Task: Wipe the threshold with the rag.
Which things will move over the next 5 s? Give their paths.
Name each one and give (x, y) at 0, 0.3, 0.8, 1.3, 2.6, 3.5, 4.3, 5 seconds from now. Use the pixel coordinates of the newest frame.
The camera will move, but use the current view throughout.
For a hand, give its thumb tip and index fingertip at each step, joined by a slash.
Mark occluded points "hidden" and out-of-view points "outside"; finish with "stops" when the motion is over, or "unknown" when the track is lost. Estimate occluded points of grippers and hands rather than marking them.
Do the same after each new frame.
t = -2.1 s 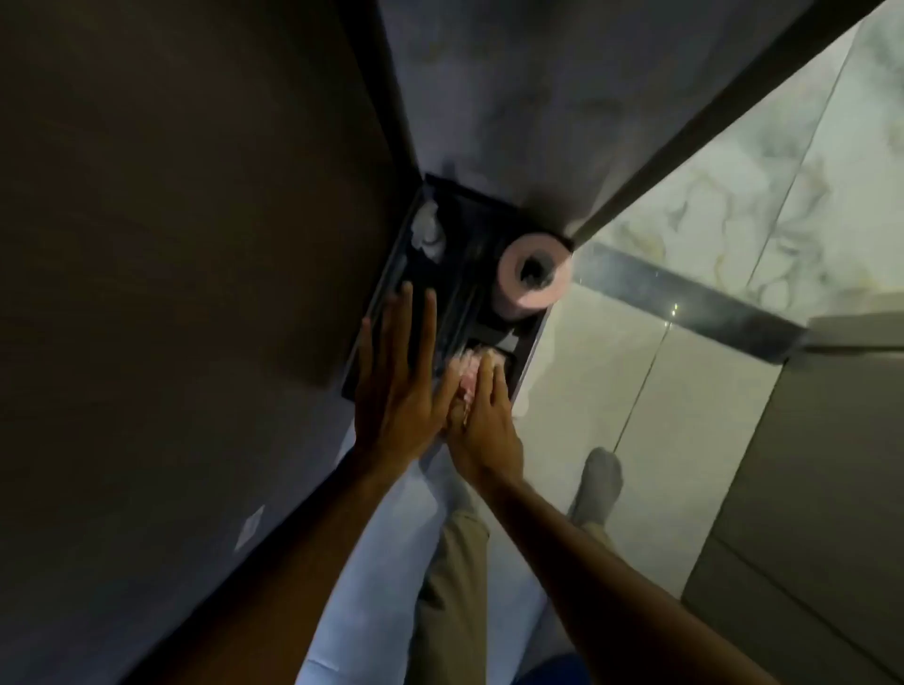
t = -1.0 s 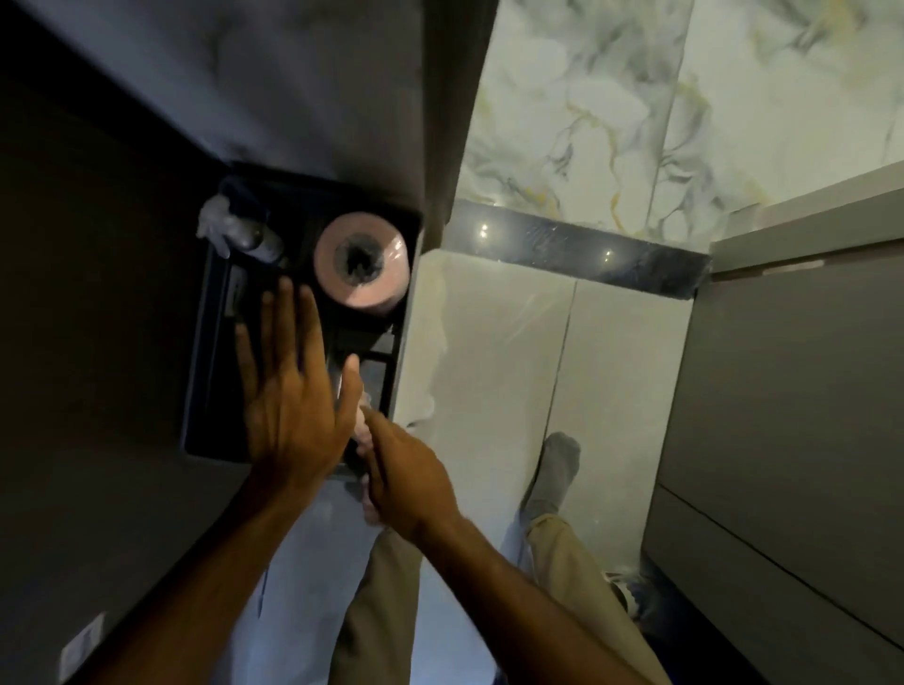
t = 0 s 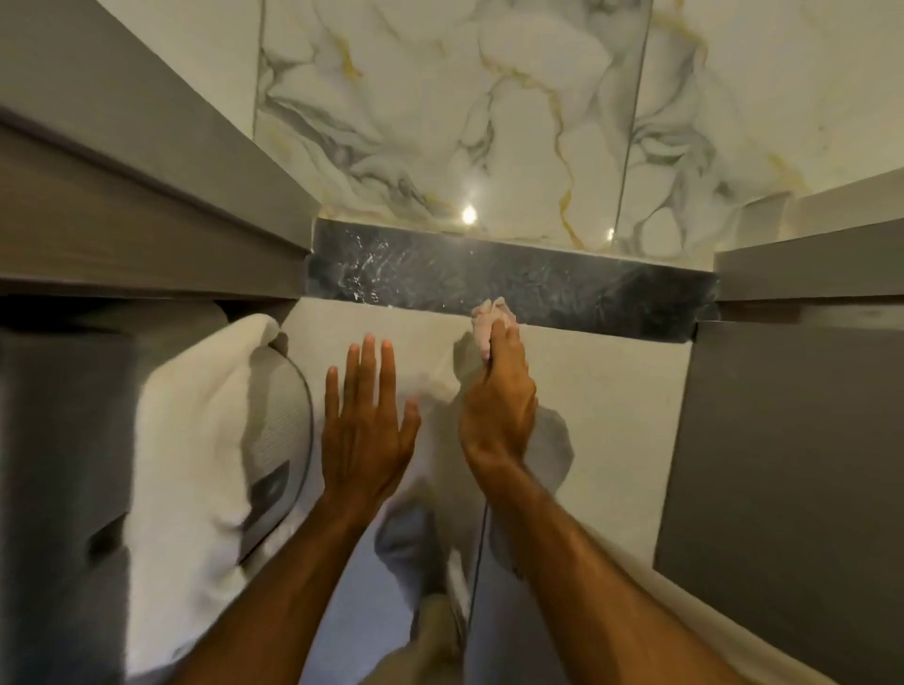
pink checked rag: (492, 325) (475, 307) (445, 266) (364, 270) (351, 255) (409, 240) (512, 259) (564, 310)
left hand: (412, 394)/(380, 347) (412, 380)/(389, 343) (400, 376)/(378, 336) (388, 370)/(351, 341) (370, 376)/(334, 355) (396, 369)/(364, 334) (452, 371)/(431, 329) (491, 367)/(473, 323)
right hand: (497, 345)/(515, 320) (455, 330)/(478, 312) (430, 300)/(449, 268) (368, 314)/(370, 276) (346, 312)/(345, 269) (398, 277)/(403, 236) (490, 291)/(512, 249) (558, 340)/(580, 294)

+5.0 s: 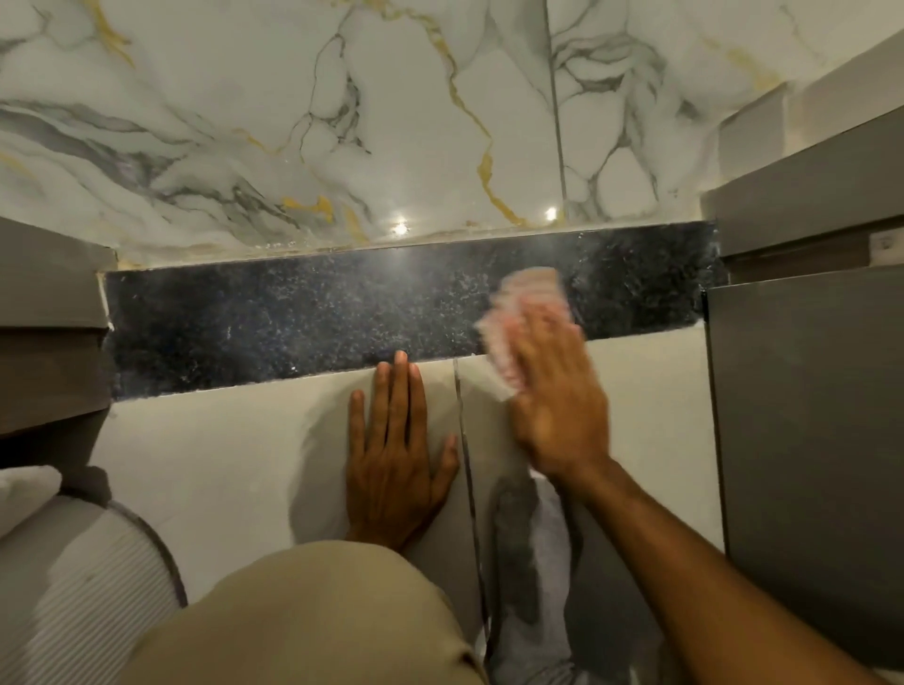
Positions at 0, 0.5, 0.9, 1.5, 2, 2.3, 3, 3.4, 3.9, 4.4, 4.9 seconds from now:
pink checked rag: (524, 318) (634, 281) (646, 289) (610, 237) (569, 237) (495, 308) (247, 305) (232, 274) (121, 334) (152, 330) (201, 326)
left hand: (441, 427)/(398, 369) (448, 428)/(406, 369) (450, 429)/(410, 367) (452, 428)/(413, 366) (422, 449)/(382, 388) (385, 466)/(343, 412) (306, 492)/(245, 455) (299, 491)/(235, 455) (289, 492)/(214, 464) (294, 497)/(216, 473) (276, 481)/(203, 456)
right hand: (527, 363)/(541, 290) (600, 317)/(634, 266) (604, 325)/(647, 282) (562, 254)/(614, 212) (509, 268)/(544, 216) (471, 363)/(490, 303) (272, 384)/(254, 320) (211, 345)/(199, 274) (153, 397)/(108, 333) (205, 416)/(158, 358) (232, 398)/(199, 334)

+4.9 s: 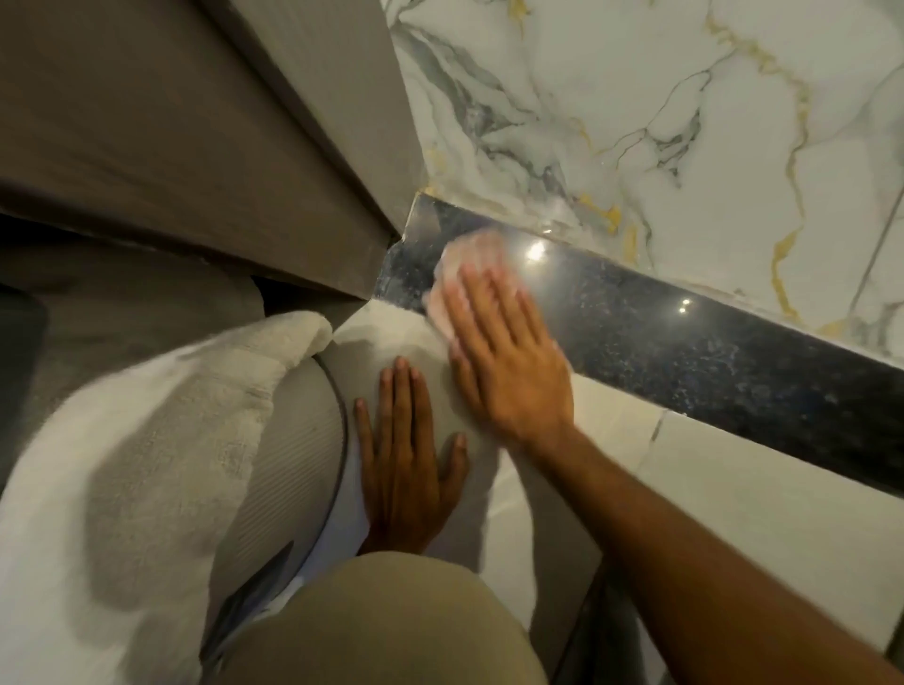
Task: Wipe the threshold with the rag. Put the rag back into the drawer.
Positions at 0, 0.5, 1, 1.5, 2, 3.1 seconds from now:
pink checked rag: (472, 274) (459, 281) (415, 335) (733, 639) hidden outside
left hand: (450, 430)/(405, 377) (450, 430)/(405, 378) (442, 468)/(409, 412) outside/(419, 622) unknown
right hand: (460, 344)/(467, 279) (457, 359)/(460, 300) (432, 404)/(409, 350) outside/(762, 536) unknown

